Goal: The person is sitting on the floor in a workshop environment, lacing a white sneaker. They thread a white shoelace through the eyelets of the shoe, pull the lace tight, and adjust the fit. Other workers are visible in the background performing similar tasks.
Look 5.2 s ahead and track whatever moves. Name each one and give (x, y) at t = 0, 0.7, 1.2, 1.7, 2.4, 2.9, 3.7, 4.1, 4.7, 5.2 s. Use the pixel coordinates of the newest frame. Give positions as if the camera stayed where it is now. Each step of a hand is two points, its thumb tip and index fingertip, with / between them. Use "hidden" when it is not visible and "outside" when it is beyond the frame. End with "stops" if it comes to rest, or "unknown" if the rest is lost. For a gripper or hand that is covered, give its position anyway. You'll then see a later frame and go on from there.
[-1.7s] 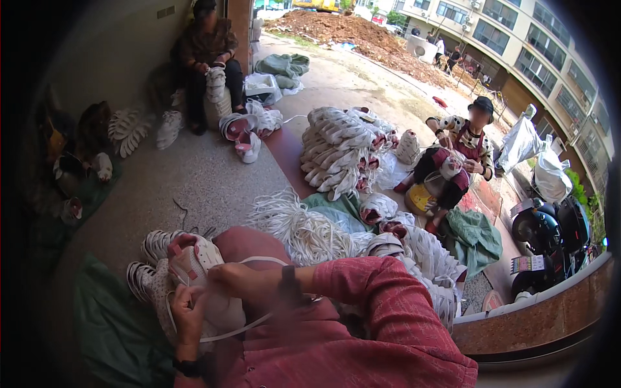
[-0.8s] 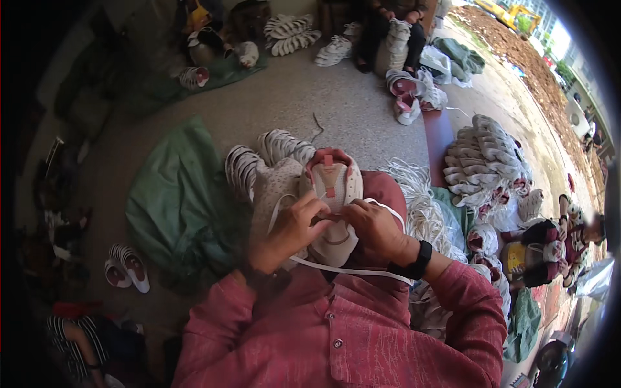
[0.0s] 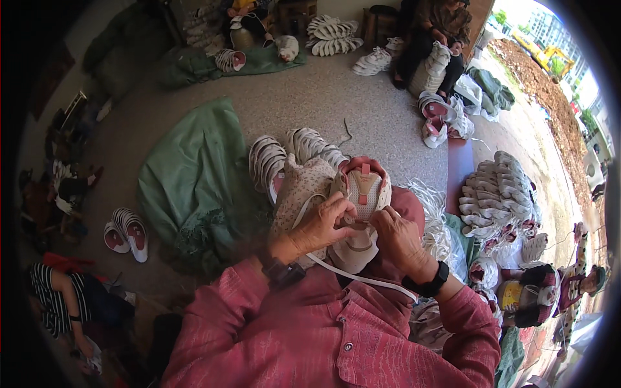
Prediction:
white flat shoelace: (354, 276) (353, 276) (353, 277) (353, 277) (351, 275) (353, 276) (347, 274) (316, 214) (329, 264) (385, 224)
left hand: (356, 234)/(353, 216) (355, 234)/(353, 215) (357, 233)/(353, 214) (353, 227)/(349, 221) (342, 220)/(342, 216) (343, 219)/(342, 215) (328, 224)/(322, 218) (158, 186)/(153, 193) (318, 212)/(314, 206) (335, 216)/(327, 235)
right hand: (379, 230)/(376, 221) (373, 230)/(377, 225) (365, 227)/(360, 213) (370, 228)/(367, 221) (352, 221)/(349, 213) (355, 222)/(352, 214) (347, 222)/(353, 208) (343, 221)/(348, 207) (373, 231)/(369, 226) (518, 248)/(518, 248)

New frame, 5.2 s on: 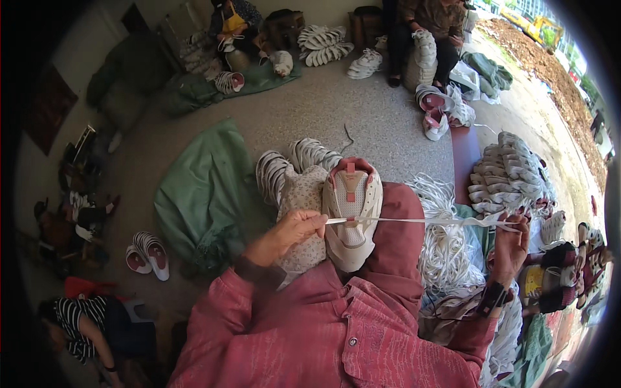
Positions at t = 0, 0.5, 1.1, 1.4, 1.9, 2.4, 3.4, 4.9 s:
white flat shoelace: (378, 219) (354, 216) (351, 217) (344, 218) (339, 220) (333, 221) (358, 224) (349, 218)
left hand: (327, 216)/(322, 235) (231, 215)/(235, 229) (160, 230)/(165, 221) (164, 222)/(169, 213) (186, 207)/(193, 203) (194, 183)/(200, 181) (366, 179)/(352, 157) (363, 168)/(352, 151)
right hand: (526, 228)/(526, 229) (531, 268)/(529, 259) (534, 274)/(533, 265) (505, 233)/(503, 223) (351, 192)/(374, 167) (362, 188)/(380, 165) (367, 199)/(378, 174) (372, 197)/(382, 173)

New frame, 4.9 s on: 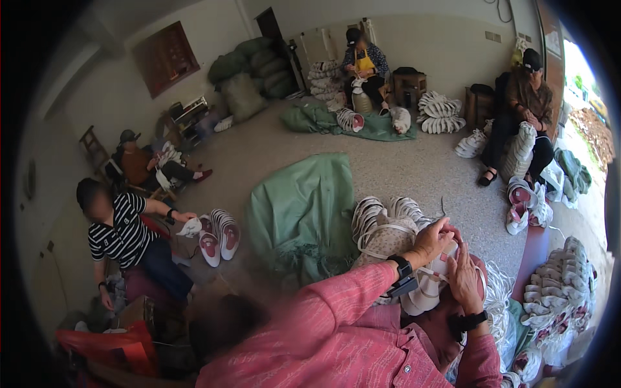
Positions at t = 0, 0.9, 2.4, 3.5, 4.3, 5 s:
white flat shoelace: (427, 273) (430, 274) (432, 272) (442, 278) (438, 268) (441, 263)
left hand: (453, 234)/(449, 219) (299, 202)/(302, 196) (355, 207)/(356, 212) (449, 268)/(442, 276) (435, 277)/(443, 273) (442, 268)/(446, 266)
right hand: (452, 260)/(465, 244) (552, 328)/(552, 322) (499, 297)/(500, 296) (446, 284)/(447, 287) (446, 280)/(445, 268) (442, 279)/(443, 273)

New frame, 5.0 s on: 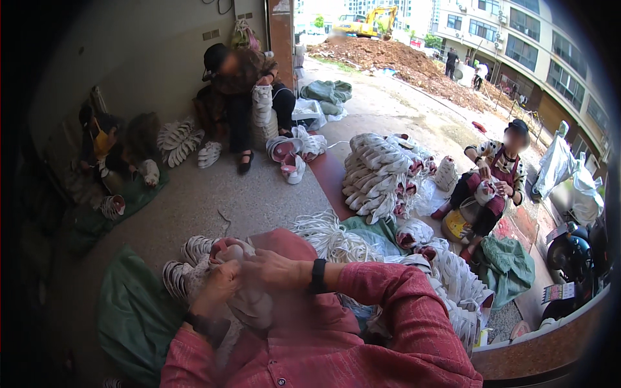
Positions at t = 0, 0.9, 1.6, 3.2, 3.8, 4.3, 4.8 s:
white flat shoelace: (243, 274) (245, 282) (239, 289) (270, 288) (256, 289) stops
left hand: (248, 275)/(250, 270) (175, 252)/(177, 250) (171, 283)/(185, 285) (244, 291)/(239, 291) (237, 295)/(233, 282) (237, 290)/(227, 285) (239, 292)/(231, 287)
right hand: (256, 283)/(251, 278) (262, 282)/(253, 274) (261, 270)/(259, 272) (292, 279)/(291, 275) (243, 279)/(238, 276) (245, 281)/(239, 281) (248, 254)/(239, 253)

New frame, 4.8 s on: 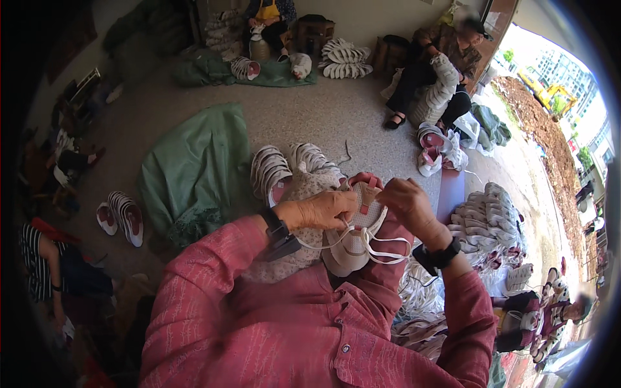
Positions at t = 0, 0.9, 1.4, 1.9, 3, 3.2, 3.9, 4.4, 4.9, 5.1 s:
white flat shoelace: (367, 236) (369, 237) (352, 230) (363, 234) (358, 231) (359, 231) (369, 225) (440, 185) (474, 184) (463, 173)
left hand: (344, 228)/(342, 218) (364, 227)/(357, 216) (360, 215)/(354, 215) (328, 168)/(331, 192) (358, 218)/(362, 217) (360, 221)/(363, 220) (358, 284)/(361, 265) (355, 286)/(350, 263) (346, 231)/(349, 227) (352, 232)/(353, 226)
right hand: (386, 207)/(381, 200) (461, 168)/(462, 165) (367, 241)/(358, 231) (442, 225)/(435, 220) (373, 223)/(367, 219) (373, 222)/(366, 217) (420, 168)/(414, 177) unknown

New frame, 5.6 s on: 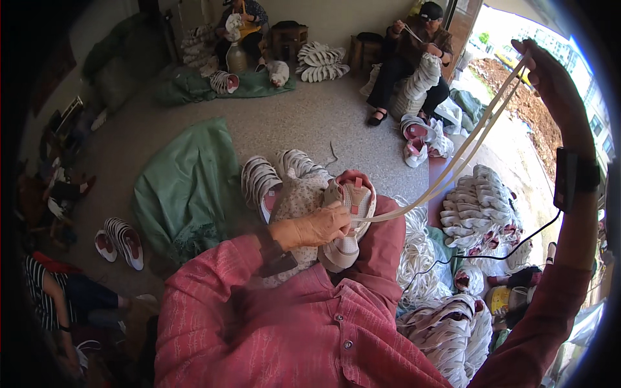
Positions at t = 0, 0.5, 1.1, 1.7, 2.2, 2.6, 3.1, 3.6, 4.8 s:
white flat shoelace: (448, 175) (443, 147) (436, 153) (437, 138) (446, 154) (456, 172) (452, 136) (370, 198) (370, 203)
left hand: (342, 236)/(344, 230) (349, 230)/(351, 229) (349, 225)/(347, 220) (341, 263)/(348, 253) (345, 273)/(350, 258) (348, 252)/(354, 238) (374, 205)/(369, 208) (363, 192)/(361, 194) (374, 153)/(368, 163)

